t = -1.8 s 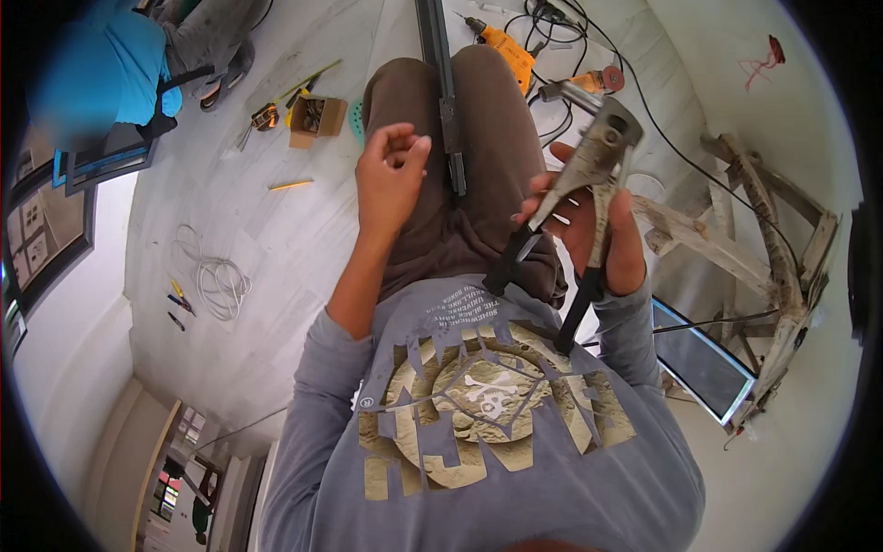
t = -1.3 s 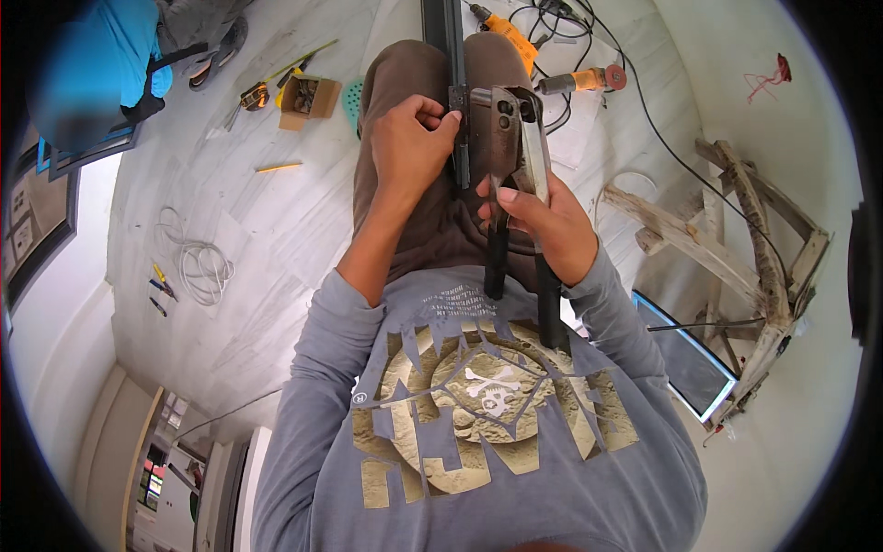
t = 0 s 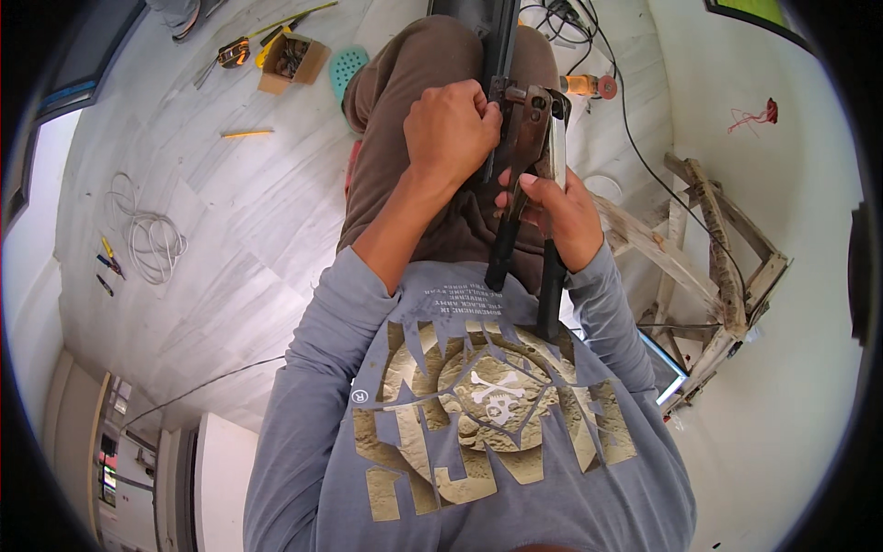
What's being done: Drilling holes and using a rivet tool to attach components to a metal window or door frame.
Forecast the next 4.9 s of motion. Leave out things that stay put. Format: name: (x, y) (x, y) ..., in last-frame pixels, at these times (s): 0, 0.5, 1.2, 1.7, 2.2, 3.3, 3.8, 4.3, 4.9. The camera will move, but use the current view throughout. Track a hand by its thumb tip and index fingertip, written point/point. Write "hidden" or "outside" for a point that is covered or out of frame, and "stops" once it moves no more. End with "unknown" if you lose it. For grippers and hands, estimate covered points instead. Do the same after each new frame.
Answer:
hand rivet tool with black grips: (535, 166) (523, 156) (520, 169) (542, 177) (532, 166) (499, 254) (496, 244) stops
dark metal screen frame: (497, 48) (492, 41) outside outside outside (498, 30) (496, 39) (499, 33) (489, 61)
left hand: (492, 105)/(477, 111) (492, 108)/(477, 113) (588, 114)/(544, 114) (559, 86)/(532, 112) (540, 60)/(530, 109) (369, 50)/(388, 50) (447, 126)/(439, 130) (440, 128)/(431, 136) (451, 131)/(438, 145)
right hand: (526, 177)/(511, 160) (492, 168)/(495, 173) (474, 156)/(476, 160) (539, 255)/(557, 213) (511, 201)/(502, 177) (509, 305)/(530, 261) (479, 157)/(485, 142) (465, 173)/(472, 152) (463, 171)/(475, 148)

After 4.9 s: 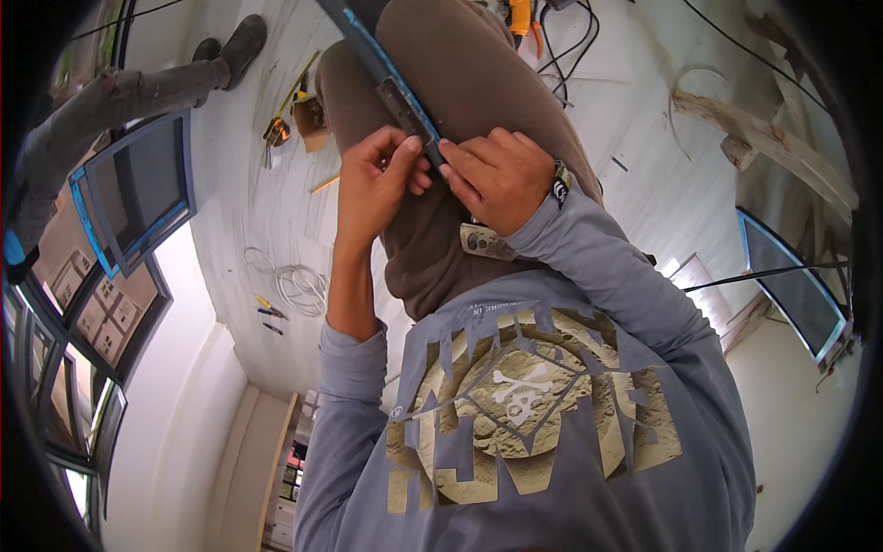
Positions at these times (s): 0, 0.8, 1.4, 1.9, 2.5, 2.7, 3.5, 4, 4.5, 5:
orange electric drill: (519, 14) (519, 14) outside outside hidden (715, 174) (655, 206) (621, 232) (634, 219) (581, 240)
dark metal screen frame: (375, 62) (379, 68) outside (350, 4) (375, 55) (382, 60) (387, 59) (389, 61) (392, 64) (396, 57)
left hand: (417, 138)/(419, 156) (429, 126)/(432, 146) (422, 170)/(425, 185) (439, 171)/(435, 178) (441, 125)/(441, 136) (442, 121)/(444, 133) (450, 121)/(448, 134) (449, 120)/(447, 134) (451, 121)/(449, 135) (459, 120)/(455, 134)
right hand: (452, 170)/(445, 144) (457, 151)/(453, 134) (519, 22)/(548, 27) outside (821, 246)/(776, 143) (719, 438)/(761, 281) (641, 445)/(743, 326) (612, 459)/(721, 342) (624, 448)/(721, 336) (606, 455)/(644, 409)

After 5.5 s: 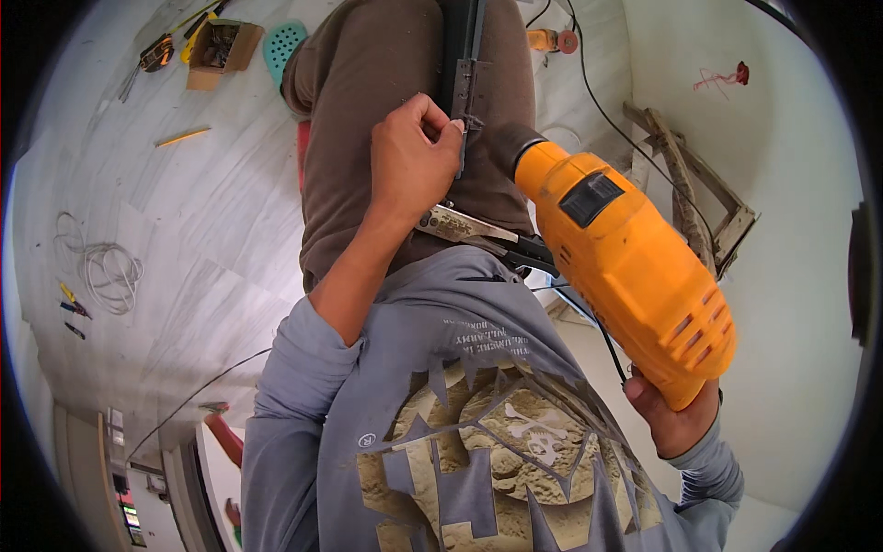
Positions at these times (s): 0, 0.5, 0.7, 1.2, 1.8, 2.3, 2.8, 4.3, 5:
orange electric drill: (624, 259) (623, 259) (626, 256) (631, 256) (636, 255) (636, 255) (632, 259) outside (477, 7)
dark metal screen frame: (466, 46) (465, 48) (466, 47) (464, 47) (464, 47) (464, 46) (464, 48) (469, 6) (469, 6)
right hand: (630, 390)/(646, 346) (623, 398)/(645, 350) (624, 399)/(647, 353) (628, 406)/(653, 354) (637, 407)/(666, 347) (634, 407)/(672, 343) (630, 408)/(651, 362) (491, 25)/(483, 37) (508, 104)/(507, 105)

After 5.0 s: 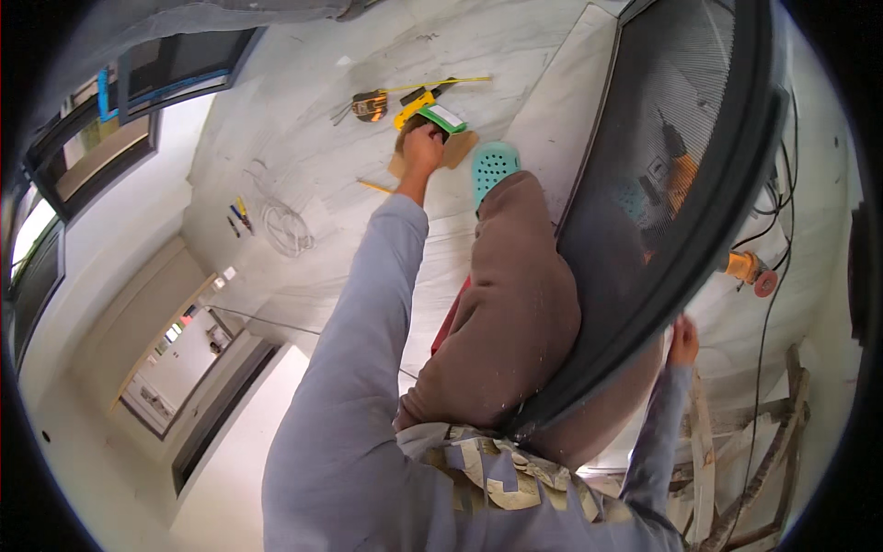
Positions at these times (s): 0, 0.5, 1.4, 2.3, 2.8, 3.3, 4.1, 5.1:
hand rivet tool with black grips: (513, 472) (517, 473) (593, 535) (604, 532) (642, 545) (592, 495) (518, 541) (546, 517)
small blind rivet: hidden hidden hidden hidden hidden hidden outside (614, 547)
left hand: (436, 135)/(434, 132) (429, 132)/(428, 129) (442, 337)/(447, 322) outside outside (537, 521)/(542, 525) outside (469, 527)/(478, 510)
right hand: (677, 320)/(678, 316) (521, 510)/(557, 487) (563, 512)/(588, 500) (606, 470)/(641, 458) (676, 479)/(685, 459) (634, 487)/(619, 459) outside/(504, 528) outside/(565, 501)

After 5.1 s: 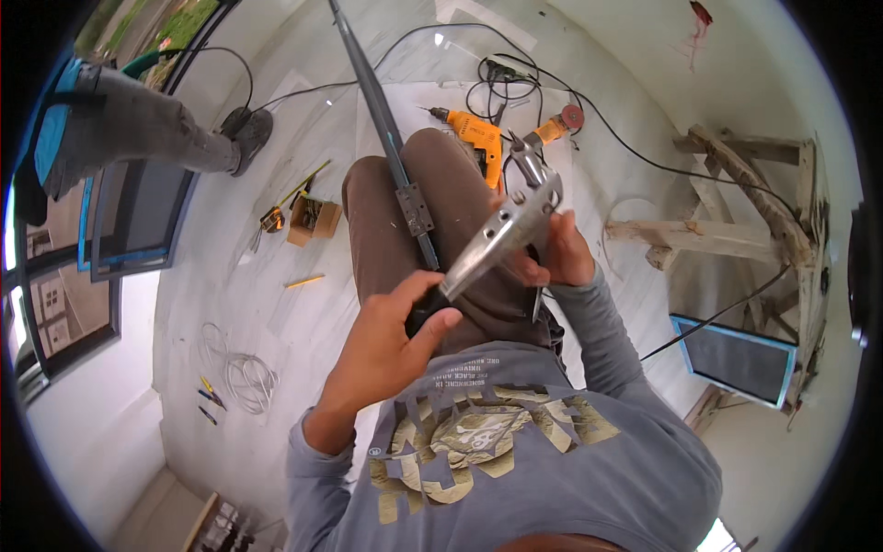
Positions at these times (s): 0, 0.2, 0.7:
hand rivet tool with black grips: (504, 241) (543, 276) (490, 266)
dark metal screen frame: (386, 138) (386, 138) (383, 171)
small blind rivet: (512, 135) (527, 161) (429, 223)
left hand: (455, 318)/(444, 293) (484, 341)/(486, 330) (423, 230)/(421, 232)
right hand: (567, 208)/(489, 210) (575, 292)/(487, 241) (507, 232)/(469, 271)

